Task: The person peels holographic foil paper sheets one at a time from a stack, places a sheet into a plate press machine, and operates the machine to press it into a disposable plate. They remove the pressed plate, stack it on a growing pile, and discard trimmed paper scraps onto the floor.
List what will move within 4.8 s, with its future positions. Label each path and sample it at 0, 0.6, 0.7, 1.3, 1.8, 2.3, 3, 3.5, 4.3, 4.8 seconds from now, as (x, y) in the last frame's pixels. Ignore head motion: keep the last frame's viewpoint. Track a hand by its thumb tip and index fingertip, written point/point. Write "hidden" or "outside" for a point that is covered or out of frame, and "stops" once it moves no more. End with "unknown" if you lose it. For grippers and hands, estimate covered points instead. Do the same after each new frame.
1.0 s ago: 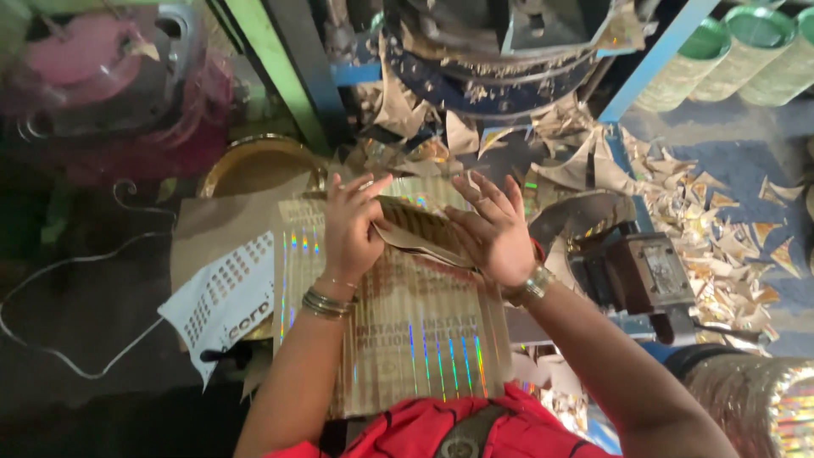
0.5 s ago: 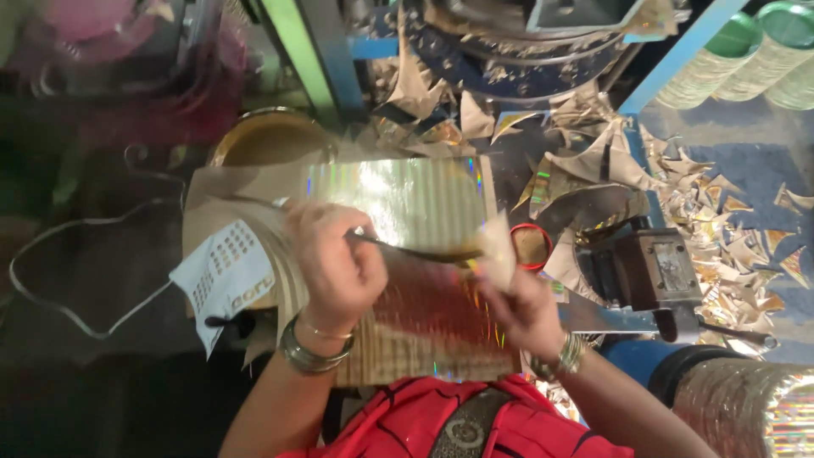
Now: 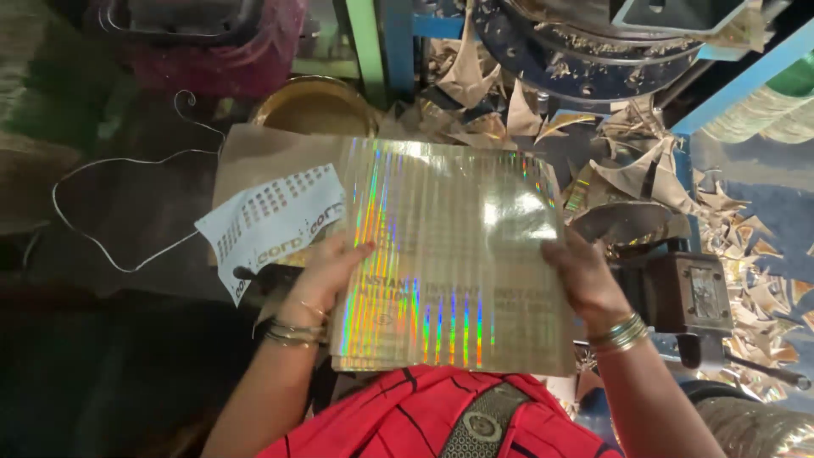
bunch of gold holographic foil sheets: (452, 254) (473, 171) (479, 159) (426, 165) (403, 212) (452, 228) (479, 252) (520, 265) (462, 256) (453, 251)
black press control lever: (767, 369) (767, 369) (767, 369) (767, 369) (745, 380) (724, 369) stops
left hand: (370, 237)/(375, 226) (336, 226)/(324, 203) (335, 226)/(325, 206) (303, 230)/(299, 223) (302, 245)/(298, 239) (313, 287)/(316, 283) (428, 307)/(433, 269) (425, 316)/(444, 279) (374, 295)/(388, 267) (390, 286)/(399, 276)
right hand: (551, 238)/(546, 229) (527, 248)/(551, 217) (518, 245)/(522, 227) (552, 288)/(572, 245) (706, 360)/(702, 338) (570, 271)/(569, 248) (480, 331)/(477, 285) (594, 325)/(595, 292) (560, 316)/(546, 267) (532, 315)/(520, 280)

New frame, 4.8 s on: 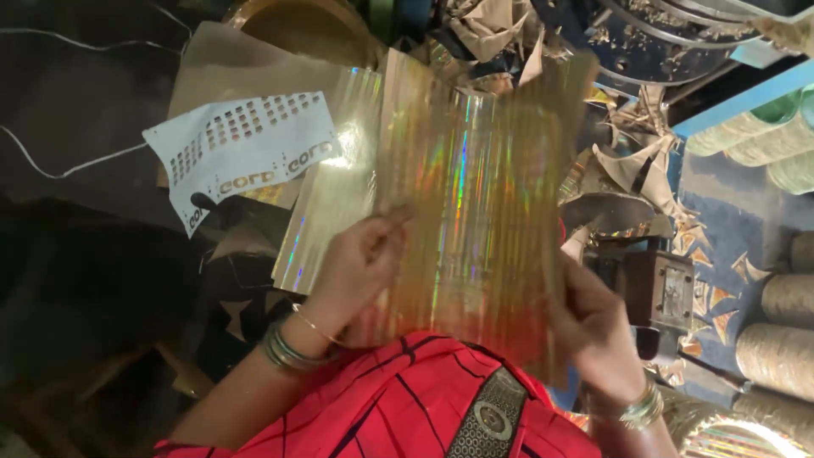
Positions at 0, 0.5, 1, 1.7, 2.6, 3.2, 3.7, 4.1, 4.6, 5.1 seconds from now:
bunch of gold holographic foil sheets: (473, 216) (493, 214) (491, 210) (485, 213) (488, 212) (486, 212) (482, 214) (478, 213) stops
left hand: (400, 242)/(410, 233) (471, 268)/(478, 250) (481, 278)/(484, 246) (476, 273)/(475, 242) (483, 277)/(478, 235) stops
right hand: (542, 294)/(534, 258) (483, 313)/(530, 229) (480, 323)/(507, 227) (511, 295)/(510, 244) (498, 300)/(502, 244) (512, 291)/(502, 243) (512, 288)/(498, 246) (505, 292)/(497, 246) stops

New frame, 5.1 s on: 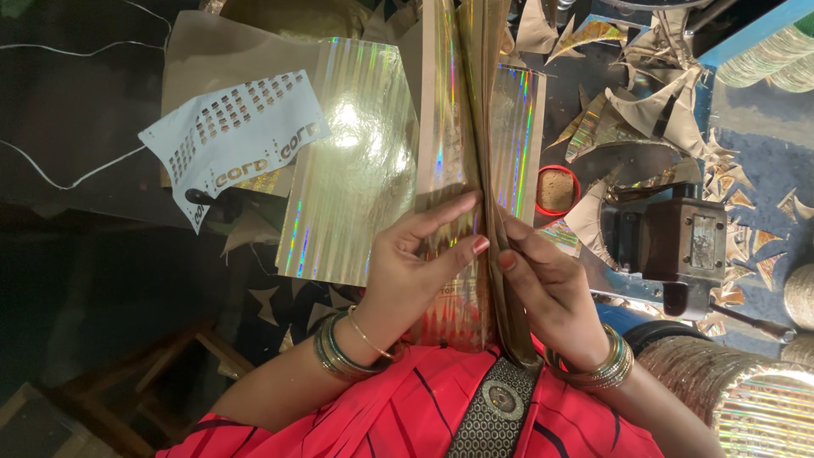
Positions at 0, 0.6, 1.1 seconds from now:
bunch of gold holographic foil sheets: (471, 178) (476, 180) (454, 188)
left hand: (478, 248)/(471, 204) (465, 234)/(477, 203) (364, 185)/(373, 154)
right hand: (507, 258)/(494, 212) (504, 265)/(509, 209) (806, 297)/outside

